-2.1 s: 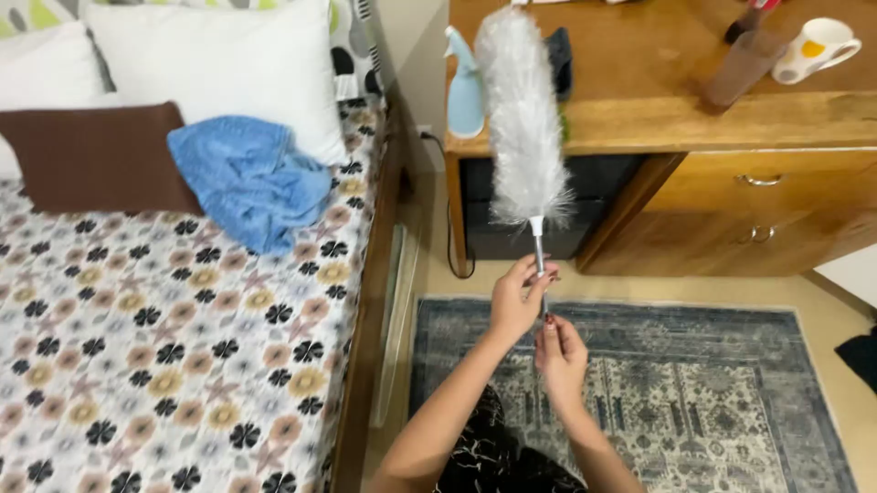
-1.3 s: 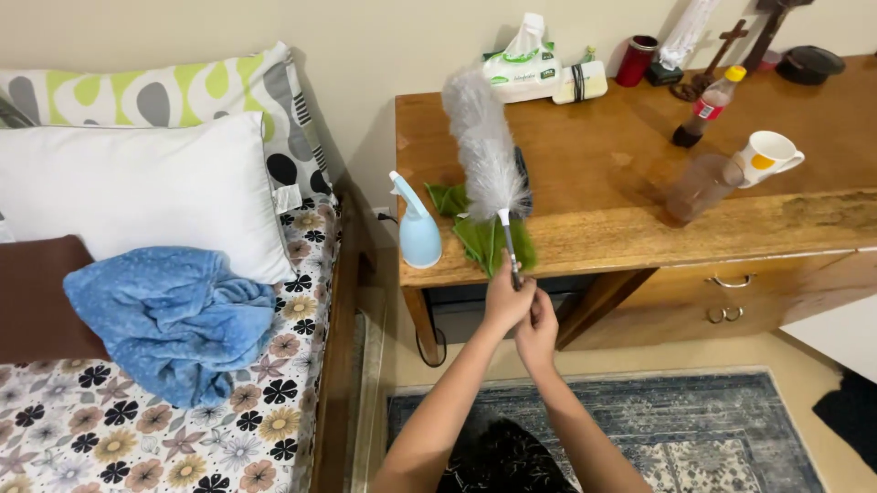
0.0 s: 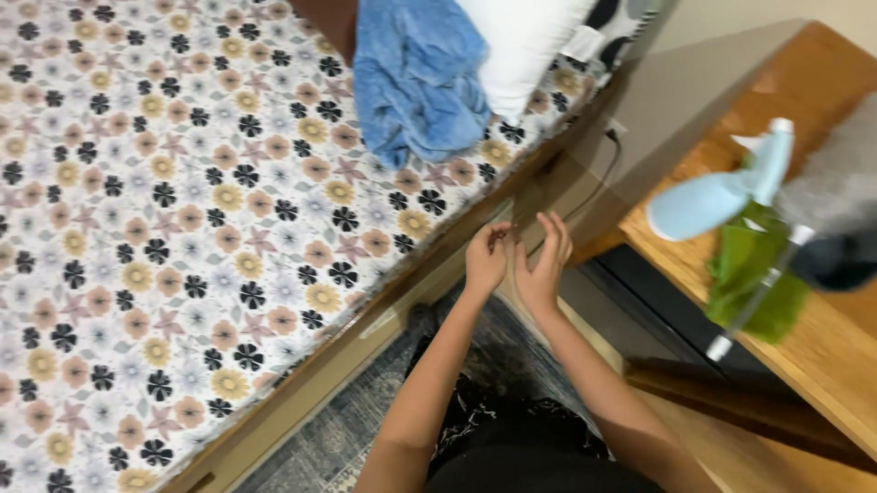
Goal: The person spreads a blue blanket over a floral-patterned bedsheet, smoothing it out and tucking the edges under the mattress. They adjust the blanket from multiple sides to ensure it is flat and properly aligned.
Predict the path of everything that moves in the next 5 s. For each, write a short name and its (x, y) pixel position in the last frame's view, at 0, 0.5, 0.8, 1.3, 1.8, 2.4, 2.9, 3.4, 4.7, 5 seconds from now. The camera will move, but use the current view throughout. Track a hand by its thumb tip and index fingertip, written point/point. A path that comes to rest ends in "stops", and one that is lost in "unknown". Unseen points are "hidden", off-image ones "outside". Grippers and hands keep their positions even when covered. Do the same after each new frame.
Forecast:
blue fleece blanket: (415, 79) (415, 79) (414, 57) (374, 81) (260, 237) outside (110, 226) (99, 242) (202, 358) (225, 328)
left hand: (497, 240)/(506, 227) (406, 180)/(409, 174) (382, 173)/(386, 170) (370, 207)/(364, 208) (228, 272)/(245, 275) outside (81, 411)/(100, 405) (233, 278)/(234, 270) outside outside
right hand: (520, 242)/(541, 216) (445, 140)/(452, 119) (449, 142)/(472, 110) (340, 164)/(338, 163) (255, 142)/(251, 140) unknown

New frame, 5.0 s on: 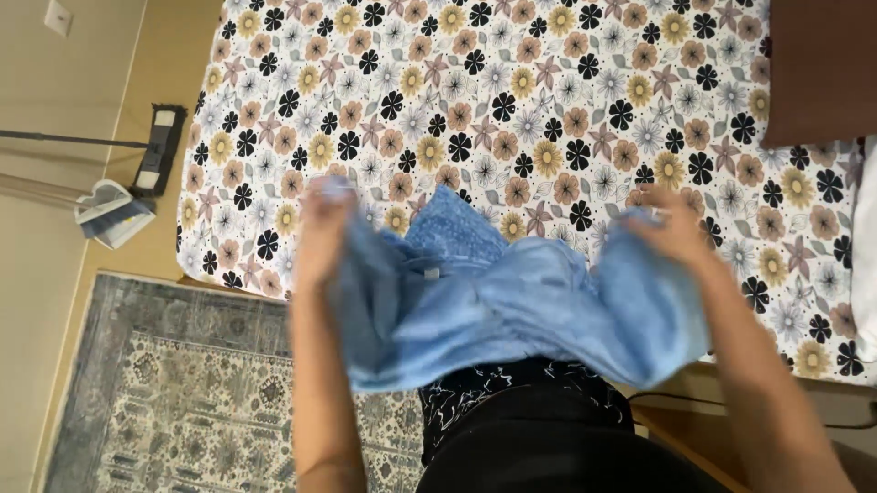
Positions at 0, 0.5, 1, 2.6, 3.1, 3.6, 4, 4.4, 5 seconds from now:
blue fleece blanket: (500, 301) (539, 270) (568, 265) (591, 55) (537, 157) (543, 138) (530, 44) outside outside
left hand: (344, 208)/(344, 192) (484, 271)/(458, 228) (511, 313)/(471, 261) (129, 216)/(115, 207) (277, 363)/(259, 357) (293, 353)/(298, 361) (308, 61)/(325, 84) outside outside
right hand: (627, 226)/(646, 190) (609, 139)/(595, 145) (643, 202)/(640, 136) outside (705, 386)/(711, 367) (643, 395)/(640, 387) (707, 112)/(694, 121) outside outside

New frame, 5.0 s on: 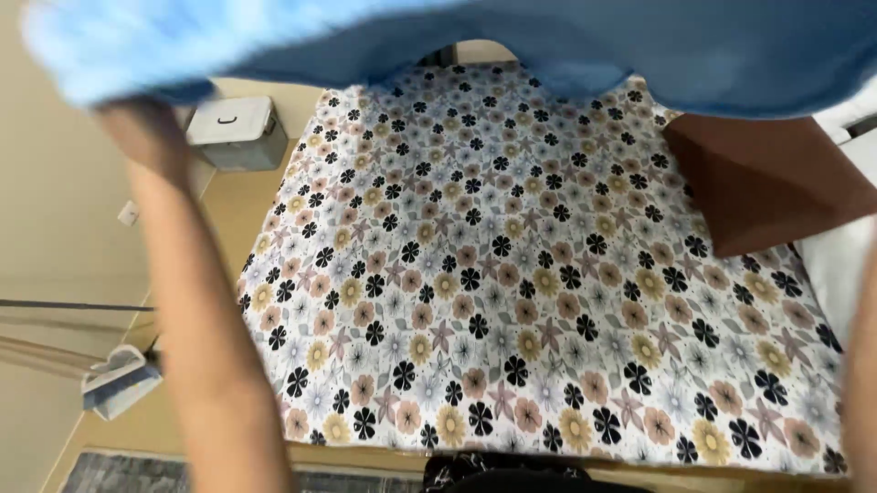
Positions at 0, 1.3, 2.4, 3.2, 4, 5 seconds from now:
blue fleece blanket: (480, 30) (504, 247) (494, 313) (475, 320) (482, 304) (484, 318)
left hand: (176, 113)/(211, 95) (369, 462)/(371, 439) outside outside outside outside
right hand: outside/(866, 61) (656, 461)/(657, 439) outside outside outside outside

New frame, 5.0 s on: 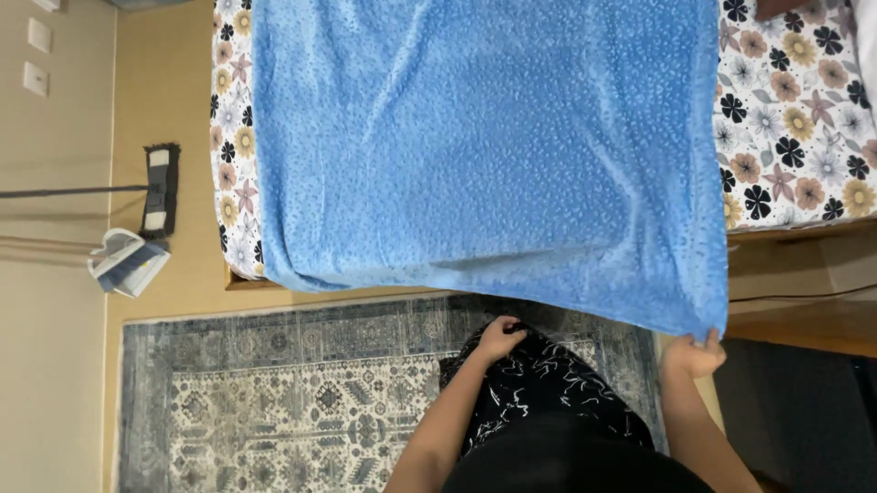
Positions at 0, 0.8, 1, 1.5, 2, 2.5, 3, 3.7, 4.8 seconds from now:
blue fleece blanket: (491, 130) (504, 100) stops
left hand: (524, 335)/(513, 322) (399, 328)/(397, 317) (309, 342)/(310, 330) (110, 319)/(116, 308) outside/(16, 237) outside outside outside outside
right hand: (688, 334)/(707, 332) (421, 299)/(415, 302) (302, 312)/(302, 319) (102, 313)/(109, 317) outside outside outside outside outside

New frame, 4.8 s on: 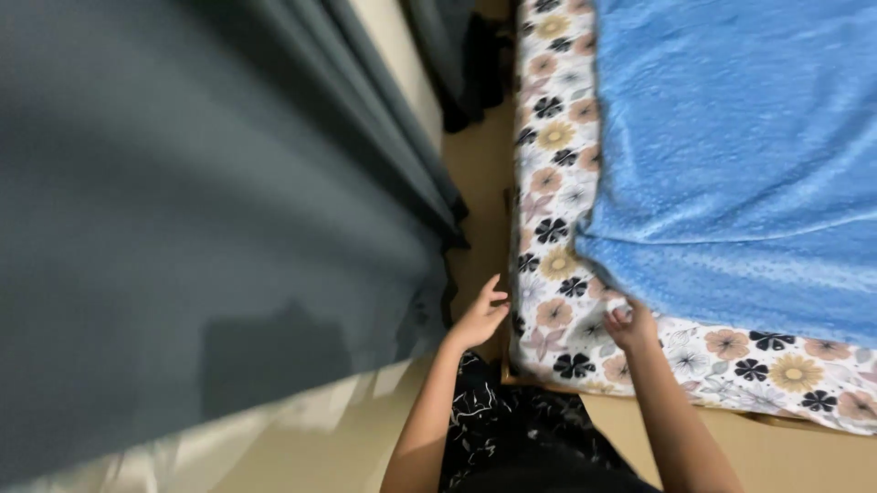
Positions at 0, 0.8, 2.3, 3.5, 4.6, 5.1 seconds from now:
blue fleece blanket: (740, 151) (762, 167) (724, 157) (744, 105) (671, 139) (658, 143)
left hand: (507, 311)/(497, 277) (567, 192)/(568, 187) (602, 105)/(606, 107) outside/(640, 15) (511, 11)/(514, 29) outside/(546, 1)
right hand: (628, 297)/(627, 306) (634, 275)/(631, 271) (573, 253)/(563, 282) (535, 210)/(533, 219) (508, 224)/(504, 244) (532, 241)/(535, 247)

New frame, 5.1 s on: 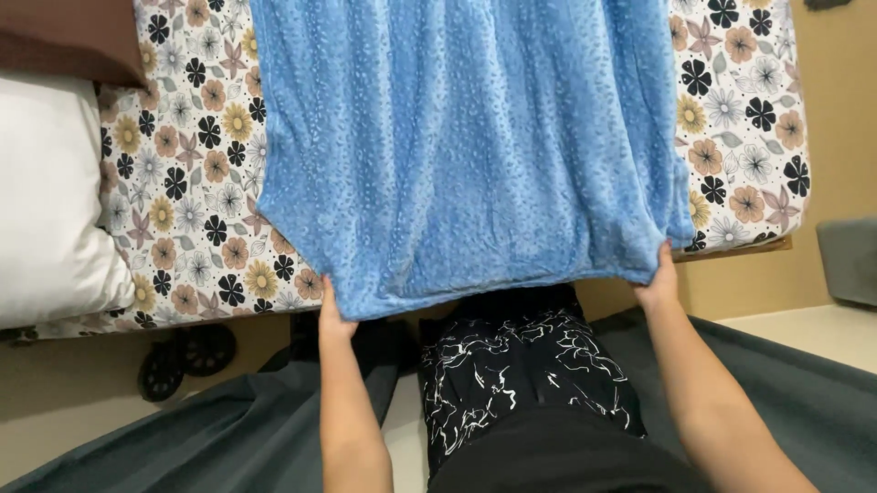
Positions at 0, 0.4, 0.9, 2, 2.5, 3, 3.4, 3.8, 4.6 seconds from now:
blue fleece blanket: (473, 137) (461, 132) (459, 152) (470, 154) (461, 146) (456, 127) (459, 107) (470, 110) (482, 105)
left hand: (322, 279)/(342, 275) (250, 347)/(257, 340) (237, 420)/(245, 414) (319, 372)/(315, 371) (335, 384)/(310, 383) (431, 259)/(419, 230) (530, 231)/(532, 206) (565, 264)/(551, 212) (330, 245)/(329, 239)
right hand: (669, 241)/(650, 237) (653, 241)/(644, 236) (697, 286)/(702, 298) (692, 323)/(725, 337) (686, 318)/(691, 311) (714, 237)/(732, 238) (746, 258)/(734, 257) (766, 279)/(760, 282) (498, 213)/(491, 192)

